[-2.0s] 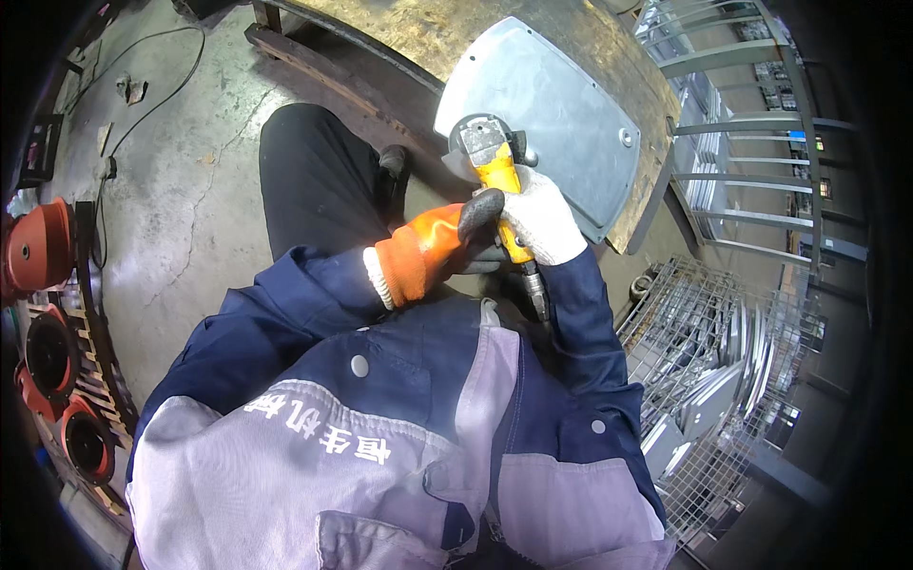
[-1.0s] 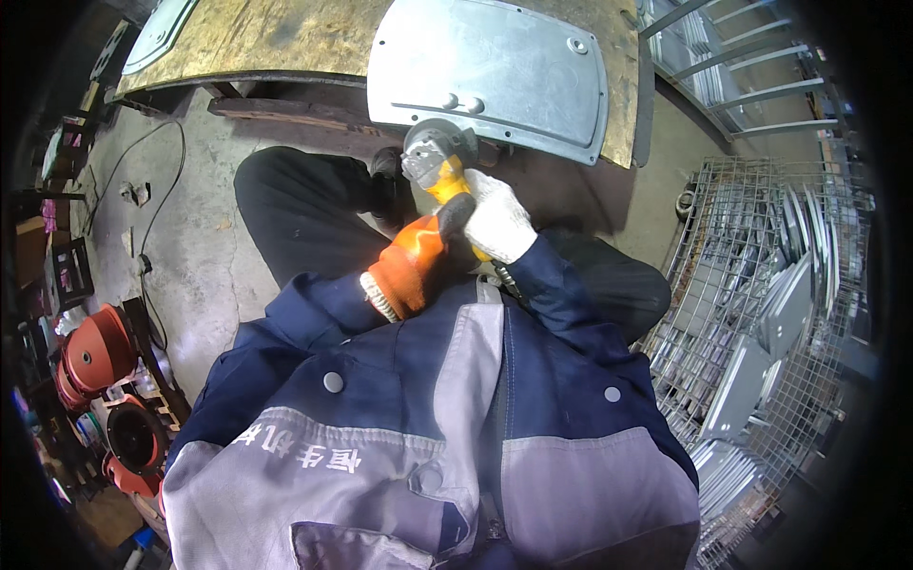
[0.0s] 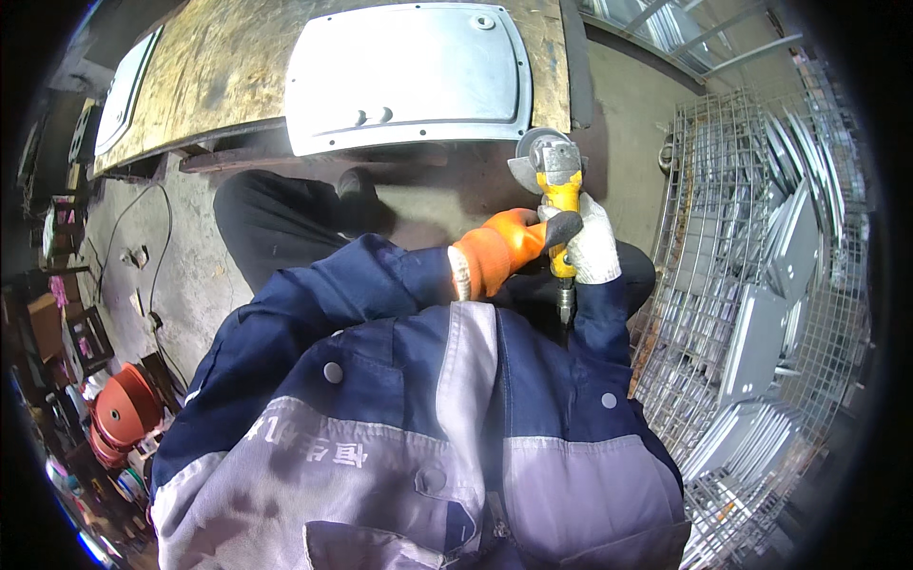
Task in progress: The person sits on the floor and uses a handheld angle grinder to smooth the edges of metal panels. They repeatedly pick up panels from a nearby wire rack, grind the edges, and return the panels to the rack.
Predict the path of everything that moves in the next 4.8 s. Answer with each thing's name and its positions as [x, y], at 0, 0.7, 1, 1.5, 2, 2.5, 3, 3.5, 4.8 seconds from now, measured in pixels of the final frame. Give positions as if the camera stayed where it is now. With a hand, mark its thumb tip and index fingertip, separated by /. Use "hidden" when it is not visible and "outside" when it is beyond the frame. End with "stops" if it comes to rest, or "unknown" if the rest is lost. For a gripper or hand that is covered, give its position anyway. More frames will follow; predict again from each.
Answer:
yellow angle grinder: [561, 192] [455, 147] [522, 145] [616, 185] [620, 188] [606, 184] [603, 179] [608, 180] [527, 88]
gray metal panel: [409, 71] [409, 71] [409, 71] [408, 70] [379, 92] [368, 91] [365, 82] [256, 0] [263, 17]
left hand: [570, 218]/[557, 237] [465, 175]/[485, 188] [538, 160]/[548, 200] [461, 119]/[496, 123] [420, 185]/[415, 167] [328, 167]/[302, 130] [299, 140]/[290, 110] [219, 53]/[203, 36] [344, 44]/[313, 16]
right hand: [539, 206]/[545, 196] [451, 164]/[443, 156] [512, 164]/[507, 149] [623, 198]/[600, 182] [623, 202]/[599, 183] [611, 194]/[589, 176] [608, 192]/[590, 176] [608, 190]/[590, 174] [510, 99]/[535, 104]

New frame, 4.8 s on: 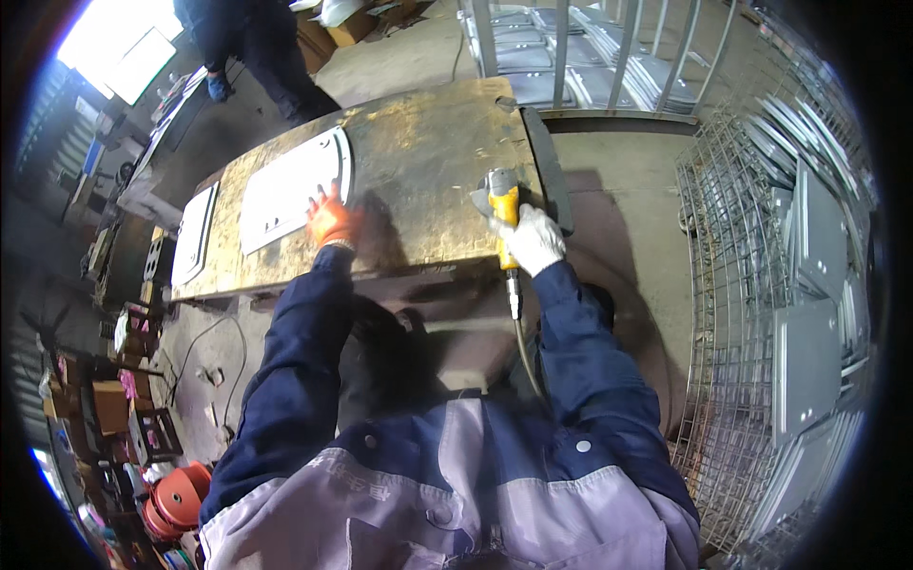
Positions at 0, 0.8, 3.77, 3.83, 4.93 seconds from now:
yellow angle grinder: [504, 211] [488, 206] [379, 322] [376, 323] [477, 326]
gray metal panel: [294, 188] [195, 249] stops
left hand: [359, 206]/[331, 185] [386, 152]/[382, 133] [399, 393]/[420, 364] [375, 383]/[404, 359] [477, 349]/[499, 365]
right hand: [488, 226]/[516, 223] [772, 387]/[764, 380] [387, 346]/[391, 333] [374, 345]/[380, 333] [486, 336]/[487, 331]

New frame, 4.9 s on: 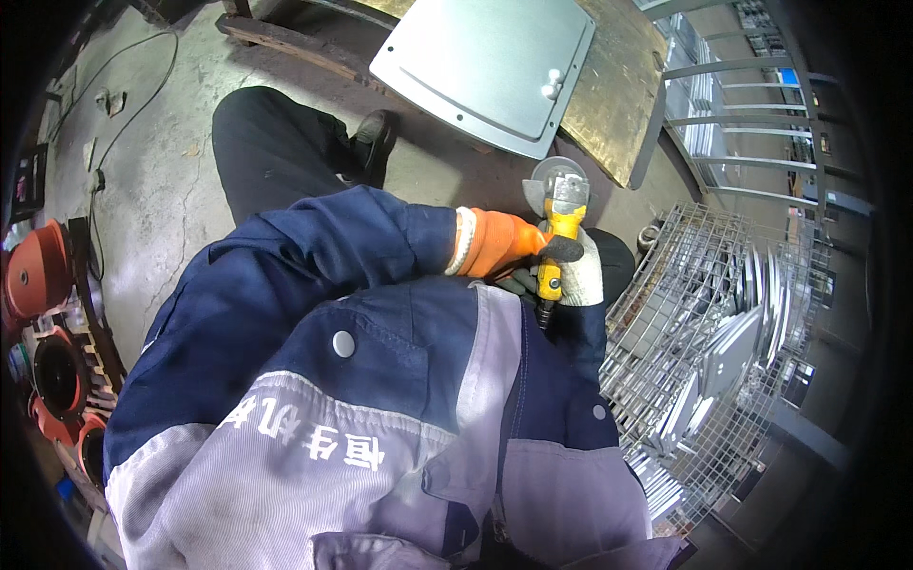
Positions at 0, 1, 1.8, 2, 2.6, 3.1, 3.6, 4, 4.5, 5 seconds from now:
yellow angle grinder: [564, 221] [501, 148] [608, 244] [615, 251] [564, 214] [447, 82] [522, 142] [536, 129] [601, 173] [525, 151]
left hand: [568, 249]/[558, 270] [528, 177]/[531, 206] [437, 123]/[424, 120] [375, 70]/[371, 88] outside [440, 121]/[460, 136] [527, 179]/[531, 209] [555, 173]/[554, 196] [618, 239]/[615, 229] [546, 200]/[543, 217]
right hand: [551, 230]/[545, 223] [494, 158]/[483, 151] [607, 261]/[591, 234] [614, 273]/[598, 243] [558, 240]/[540, 216] [431, 98]/[434, 89] [507, 159]/[508, 144] [524, 150]/[519, 139] [590, 193]/[582, 178] [517, 180]/[510, 161]

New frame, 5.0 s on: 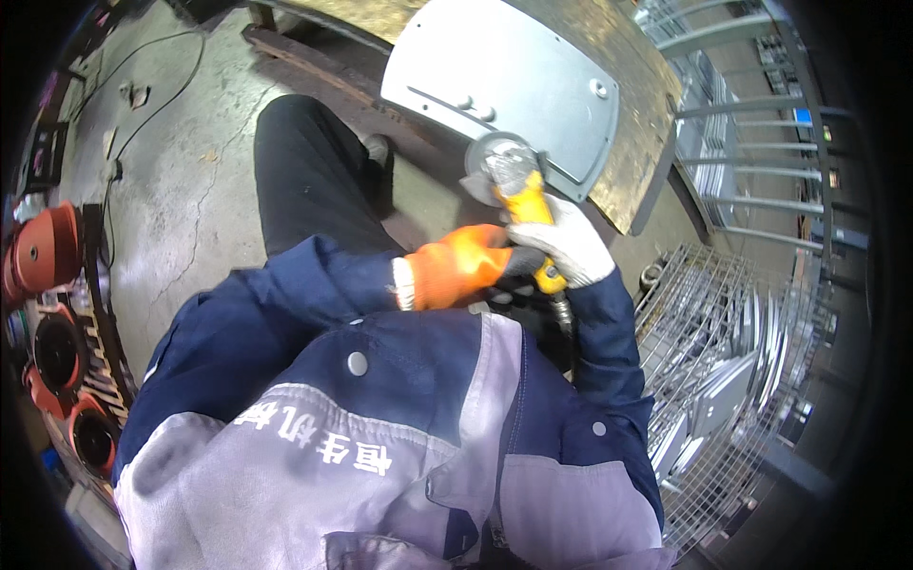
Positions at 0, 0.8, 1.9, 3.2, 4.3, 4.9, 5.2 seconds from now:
yellow angle grinder: [525, 202] [515, 205] [614, 309] [458, 145] [407, 159] [561, 255] [590, 301]
gray metal panel: [502, 88] [502, 88] [458, 99] [509, 83] stops
left hand: [539, 253]/[536, 266] [516, 262]/[515, 263] [386, 103]/[403, 120] [440, 165]/[465, 186] [404, 196]/[407, 171] [531, 252]/[530, 272] [481, 154]/[498, 142]
right hand: [515, 230]/[511, 209] [492, 223]/[495, 210] [611, 323]/[604, 298] [452, 154]/[447, 151] [398, 174]/[403, 172] [541, 270]/[543, 255] [583, 311]/[576, 288]

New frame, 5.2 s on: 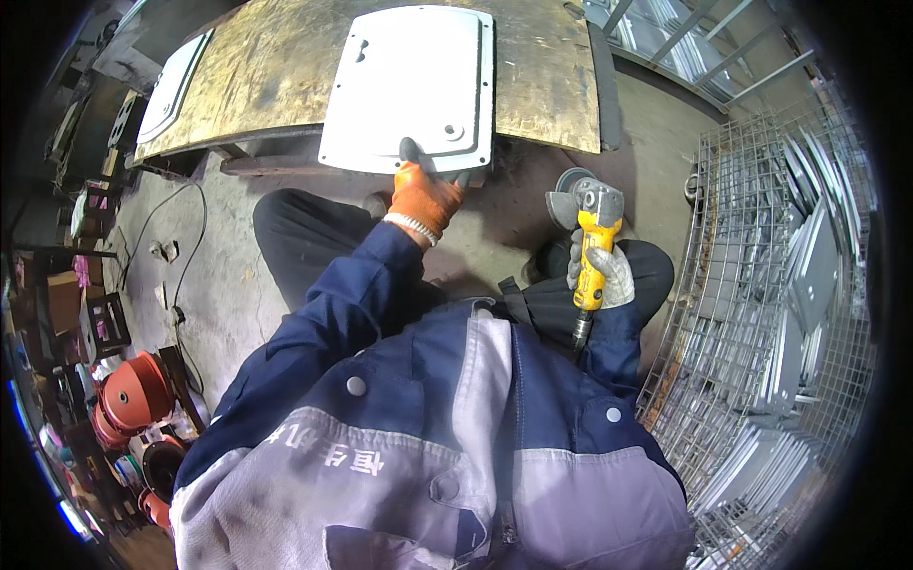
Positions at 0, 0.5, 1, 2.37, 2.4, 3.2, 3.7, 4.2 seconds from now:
yellow angle grinder: [596, 237] [573, 251] [475, 235] [445, 189] [447, 188] [563, 173] [364, 215] [382, 212]
gray metal panel: [411, 88] [429, 113] [409, 109] stops
left hand: [433, 163]/[436, 146] [342, 146]/[350, 164] [271, 155]/[288, 155] [448, 244]/[451, 225] [447, 239]/[454, 224] [556, 180]/[569, 201] [413, 267]/[399, 217] [415, 252]/[415, 226]
right hand: [591, 250]/[579, 233] [575, 275]/[556, 253] [465, 266]/[466, 244] [447, 218]/[453, 210] [448, 218]/[454, 209] [556, 203]/[554, 186] [382, 240]/[376, 232] [396, 234]/[401, 227]

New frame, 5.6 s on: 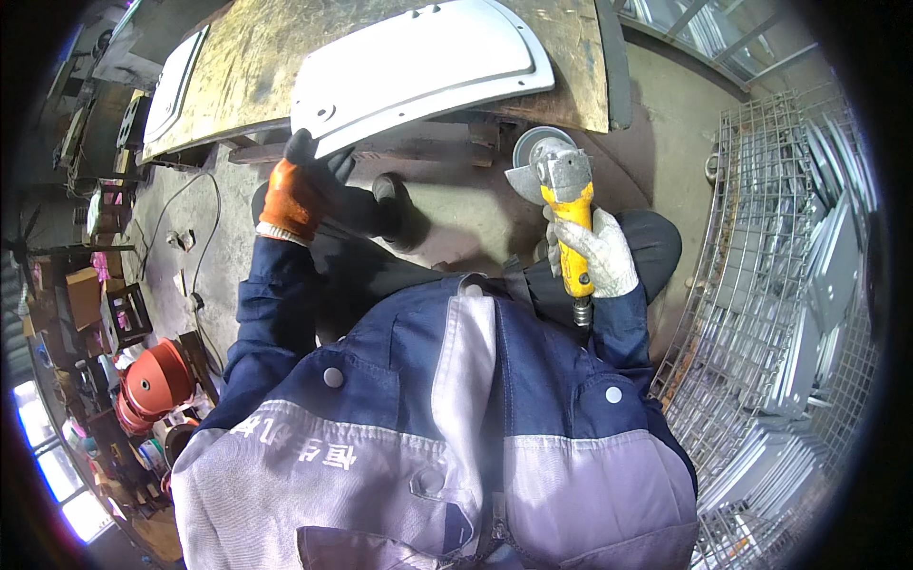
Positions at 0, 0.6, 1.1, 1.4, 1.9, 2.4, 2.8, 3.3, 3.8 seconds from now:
yellow angle grinder: [569, 209] [597, 145] [540, 144] [567, 138] [562, 145] [551, 151] [558, 154] [455, 127] [513, 115]
gray metal panel: [417, 71] [406, 64] [402, 67] [403, 66] [406, 66] [400, 70] [401, 71] [384, 70] [381, 72]
left hand: [304, 136]/[323, 122] [281, 128]/[296, 115] [300, 137]/[300, 124] [305, 136]/[304, 123] [310, 141]/[310, 127] [317, 149]/[314, 138] [313, 145]/[310, 134] [283, 127]/[312, 123] [306, 135]/[318, 132]
right hand: [555, 227]/[549, 213] [581, 156]/[574, 148] [531, 152]/[526, 152] [550, 144]/[549, 142] [552, 148]/[551, 150] [541, 158]/[540, 154] [545, 157]/[541, 158] [436, 130]/[451, 137] [496, 114]/[510, 127]

